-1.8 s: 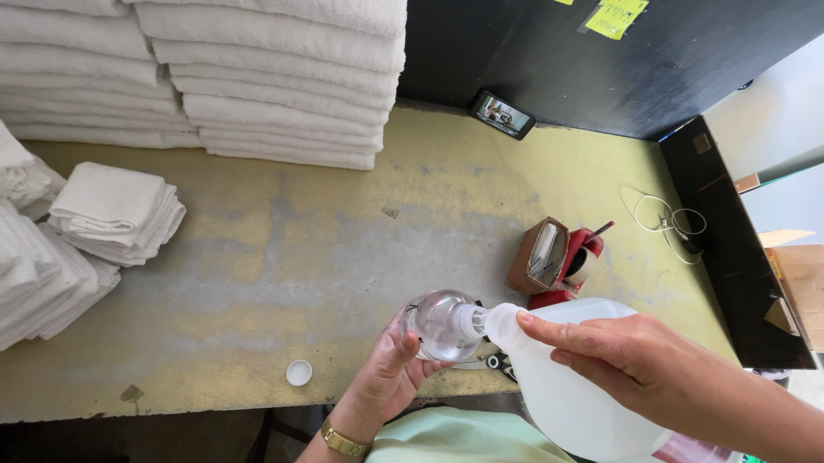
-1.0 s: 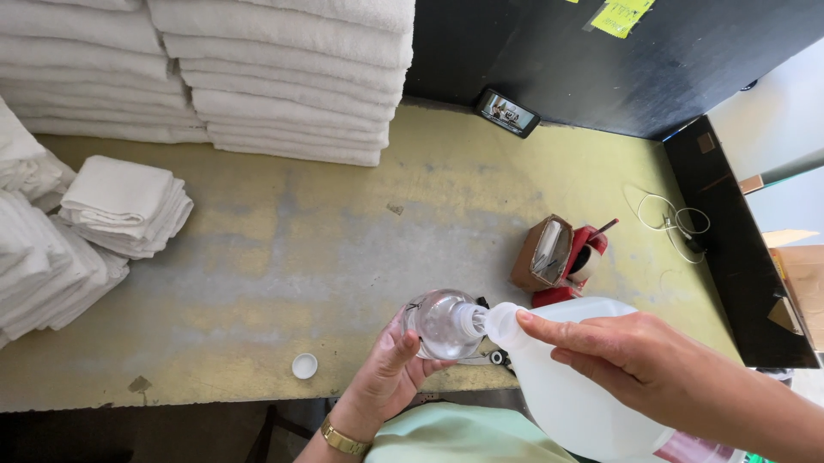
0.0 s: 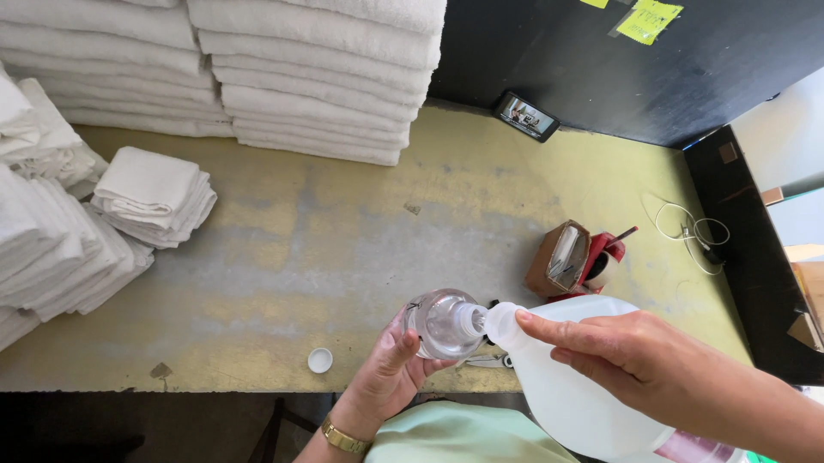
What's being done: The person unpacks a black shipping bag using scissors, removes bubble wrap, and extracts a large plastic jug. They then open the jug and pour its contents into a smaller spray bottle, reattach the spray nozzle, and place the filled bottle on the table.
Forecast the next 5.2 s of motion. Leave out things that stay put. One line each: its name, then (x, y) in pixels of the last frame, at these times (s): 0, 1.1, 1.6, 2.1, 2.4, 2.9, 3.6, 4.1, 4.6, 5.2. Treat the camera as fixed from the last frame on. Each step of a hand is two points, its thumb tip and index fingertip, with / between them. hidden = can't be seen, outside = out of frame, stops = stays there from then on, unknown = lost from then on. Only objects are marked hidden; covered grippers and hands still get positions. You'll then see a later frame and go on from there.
large translucent plastic jug: (586, 377) (447, 302) (378, 290) stops
small clear spray bottle: (447, 323) (354, 296) (225, 311) (210, 348) (184, 377) (203, 319) (251, 343) (230, 343) (219, 342) (309, 351)
white screw cap: (319, 360) (319, 360) (319, 360) hidden hidden hidden hidden hidden hidden (402, 250)
small white inner plug: hidden hidden (602, 359) (602, 359) (602, 359) (599, 370) (399, 259) hidden hidden hidden
left hand: (414, 333)/(442, 300) (314, 312)/(365, 274) (188, 341)/(240, 279) (169, 386)/(227, 314) (140, 427)/(205, 335) (162, 353)/(201, 284) (208, 382)/(261, 313) (186, 380)/(241, 313) (171, 380)/(234, 306) (260, 379)/(317, 323)
right hand: (563, 360)/(512, 318) (471, 301)/(468, 245) (422, 296)/(412, 250) (335, 376)/(294, 375) (396, 393)/(384, 381) (587, 371)/(593, 359) (394, 274)/(383, 246) (331, 235)/(324, 210) (325, 258)/(333, 253) (395, 276)/(388, 231)

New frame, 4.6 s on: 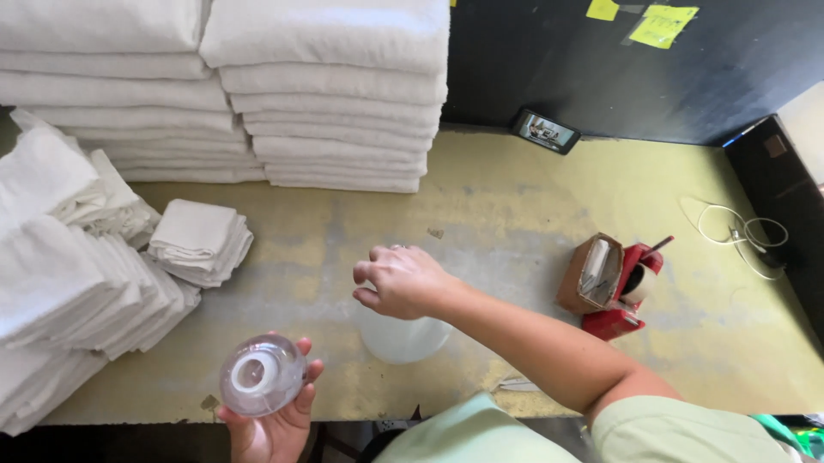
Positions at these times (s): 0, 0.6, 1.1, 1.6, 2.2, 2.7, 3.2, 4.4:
small clear spray bottle: (261, 374) (342, 380) (321, 384) (312, 393) (325, 387) (344, 385) (377, 373) (382, 398)
black trigger spray nozzle: (525, 347) (525, 347) (525, 347) (525, 347) (524, 342) (524, 339) (581, 255) (404, 364)
left hand: (221, 411)/(274, 340) (298, 408)/(348, 352) (281, 412)/(332, 354) (277, 423)/(329, 356) (288, 413)/(340, 352) (307, 408)/(357, 352) (338, 392)/(383, 347) (345, 409)/(399, 377)
right hand: (353, 290)/(361, 284) (415, 307)/(406, 264) (407, 311)/(411, 280) (419, 302)/(471, 299) (461, 287)/(459, 276) (519, 357)/(526, 380) (549, 349)/(520, 281) (390, 427)/(406, 388)

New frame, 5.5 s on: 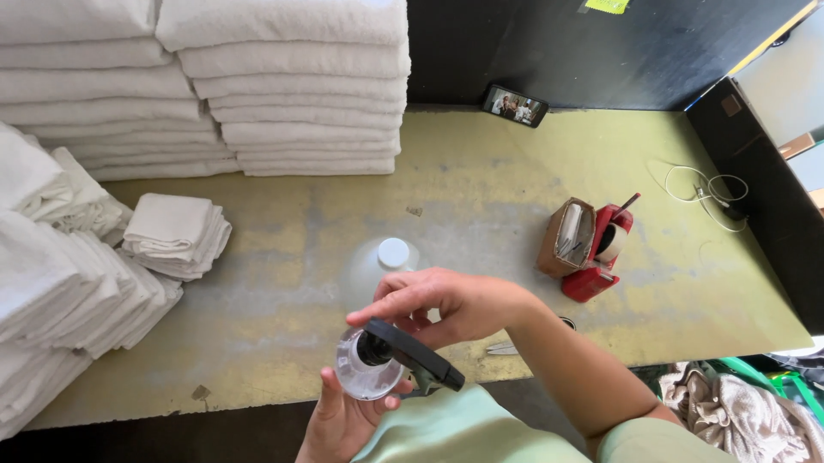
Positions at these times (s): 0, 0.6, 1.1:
small clear spray bottle: (368, 364) (353, 347) (350, 336)
black trigger spray nozzle: (406, 354) (358, 331) (360, 269)
left hand: (325, 369)/(381, 338) (343, 376)/(356, 318) (350, 364)/(340, 307)
right hand: (399, 347)/(356, 324) (358, 336)/(374, 305) (347, 318)/(345, 284)

